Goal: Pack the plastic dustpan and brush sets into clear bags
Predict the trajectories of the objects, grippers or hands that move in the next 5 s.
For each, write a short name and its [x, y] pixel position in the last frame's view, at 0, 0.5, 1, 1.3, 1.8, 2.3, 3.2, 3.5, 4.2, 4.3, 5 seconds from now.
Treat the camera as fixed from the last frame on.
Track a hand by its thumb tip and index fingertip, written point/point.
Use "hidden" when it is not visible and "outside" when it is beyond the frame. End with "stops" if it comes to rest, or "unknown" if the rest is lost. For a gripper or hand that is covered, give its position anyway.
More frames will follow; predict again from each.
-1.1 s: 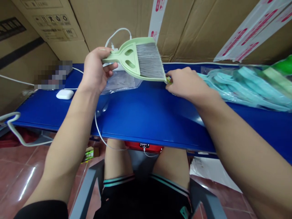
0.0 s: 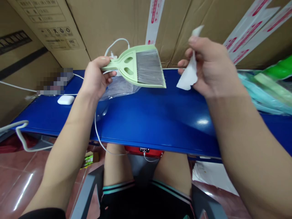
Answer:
green dustpan and brush set: [136, 67] [144, 76] [144, 78] [143, 76] [145, 76] [145, 73] [164, 76] [165, 76] [161, 76] [158, 76] [164, 75]
yellow and white label card: [191, 67] [168, 63] [154, 77] [153, 73] [156, 71] [157, 72] [177, 74] [178, 73] [174, 73] [172, 73] [178, 72]
clear plastic bag: [120, 88] [120, 88] [120, 88] [120, 88] [120, 88] [120, 88] [132, 91] [133, 91] [132, 91] stops
left hand: [110, 61]/[114, 59] [119, 69]/[120, 68] [119, 70]/[122, 69] [118, 70]/[121, 67] [120, 69]/[123, 66] [114, 57]/[122, 62] [137, 92]/[132, 95] [137, 90]/[133, 93] [130, 84]/[131, 85] [129, 84]/[128, 84] [128, 87]/[130, 85]
right hand: [188, 42]/[187, 48] [161, 69]/[160, 55] [151, 79]/[151, 73] [148, 77]/[148, 70] [149, 77]/[148, 66] [149, 76]/[150, 67] [168, 80]/[169, 69] [167, 80]/[170, 69] [166, 81]/[164, 69] [165, 83]/[162, 70] [170, 81]/[168, 69]

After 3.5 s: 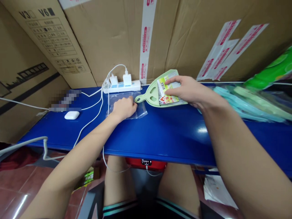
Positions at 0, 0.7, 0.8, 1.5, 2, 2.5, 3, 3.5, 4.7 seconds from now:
green dustpan and brush set: [158, 92] [154, 93] [153, 93] [157, 92] [150, 92] [143, 92] [137, 88] [137, 85] [136, 85]
yellow and white label card: [167, 91] [162, 92] [160, 92] [165, 91] [157, 92] [148, 92] [144, 92] [146, 87] [144, 87]
clear plastic bag: [131, 105] [131, 106] [131, 106] [131, 105] [127, 104] [128, 99] [119, 87] [121, 82] [126, 81]
left hand: [135, 104]/[132, 107] [129, 99]/[130, 100] [128, 99]/[128, 99] [127, 102]/[129, 100] [127, 97]/[128, 94] [131, 91]/[131, 90] [132, 90]/[134, 89] [94, 75]/[97, 76] [107, 78]/[107, 83]
right hand: [160, 95]/[162, 86] [159, 97]/[157, 87] [158, 98]/[156, 87] [162, 97]/[160, 86] [156, 97]/[154, 85] [148, 98]/[144, 86] [138, 96]/[141, 86] [140, 92]/[144, 81] [141, 92]/[144, 81]

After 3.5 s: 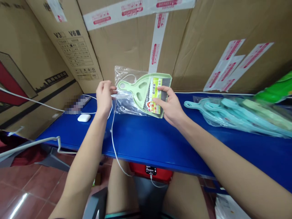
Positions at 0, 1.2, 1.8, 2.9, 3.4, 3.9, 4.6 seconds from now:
clear plastic bag: [135, 91] [139, 92] [142, 97] [143, 99] [143, 99] [144, 99] [147, 97]
left hand: [109, 83]/[111, 84] [120, 86]/[120, 90] [124, 90]/[129, 91] [126, 93]/[125, 95] stops
right hand: [150, 100]/[154, 90] [151, 100]/[153, 90] [152, 99]/[155, 90] [154, 101]/[151, 97] [154, 105]/[147, 96] [155, 96]/[158, 86] [157, 95]/[158, 99]

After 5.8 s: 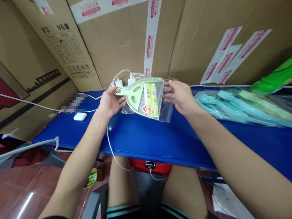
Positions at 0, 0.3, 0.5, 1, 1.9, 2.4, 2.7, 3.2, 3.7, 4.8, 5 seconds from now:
green dustpan and brush set: [141, 97] [142, 97] [143, 97] [140, 98] [131, 83] [135, 90] [139, 93] [139, 92] [136, 89] [140, 92] [140, 93]
yellow and white label card: [151, 100] [151, 100] [152, 100] [149, 102] [140, 85] [146, 93] [148, 96] [148, 95] stops
clear plastic bag: [147, 99] [148, 99] [149, 99] [146, 99] [138, 84] [143, 91] [145, 94] [145, 93] [144, 90] [144, 93] [144, 93]
left hand: [118, 86]/[116, 93] [118, 86]/[116, 92] [117, 86]/[116, 92] [116, 85]/[114, 92] [103, 83]/[105, 90] [109, 83]/[110, 90] [113, 82]/[112, 90] [112, 84]/[113, 88] [110, 86]/[111, 90] [113, 86]/[116, 88] [114, 87]/[117, 88]
right hand: [165, 83]/[163, 86] [170, 82]/[167, 85] [169, 82]/[167, 85] [166, 80]/[166, 81] [152, 93]/[154, 98] [151, 87]/[149, 94] [149, 93]/[151, 93] [150, 91]/[151, 92] [157, 90]/[159, 82] [146, 95]/[162, 80] [146, 94]/[160, 81]

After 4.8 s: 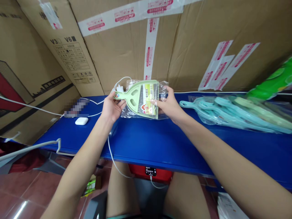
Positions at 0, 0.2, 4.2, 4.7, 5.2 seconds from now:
bagged blue dustpan and brush set: [204, 109] [204, 109] [167, 106] stops
pile of bagged dustpan sets: [241, 114] [241, 114] [201, 108] [198, 109] [196, 109]
left hand: [115, 92]/[118, 94] [116, 93]/[118, 94] [141, 108]/[144, 105] [144, 109]/[147, 106] [148, 113]/[152, 97]

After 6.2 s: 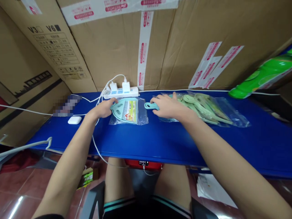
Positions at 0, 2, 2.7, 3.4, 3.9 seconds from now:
bagged blue dustpan and brush set: [126, 111] [134, 96] [131, 98] [133, 99] [133, 97]
left hand: [108, 112]/[117, 105] [107, 87]/[105, 86] [117, 96]/[105, 86] [118, 97]/[108, 88] [120, 97]/[104, 85]
right hand: [153, 108]/[149, 104] [138, 99]/[142, 97] [134, 103]/[139, 101] [135, 103]/[138, 100] [137, 102]/[138, 98]

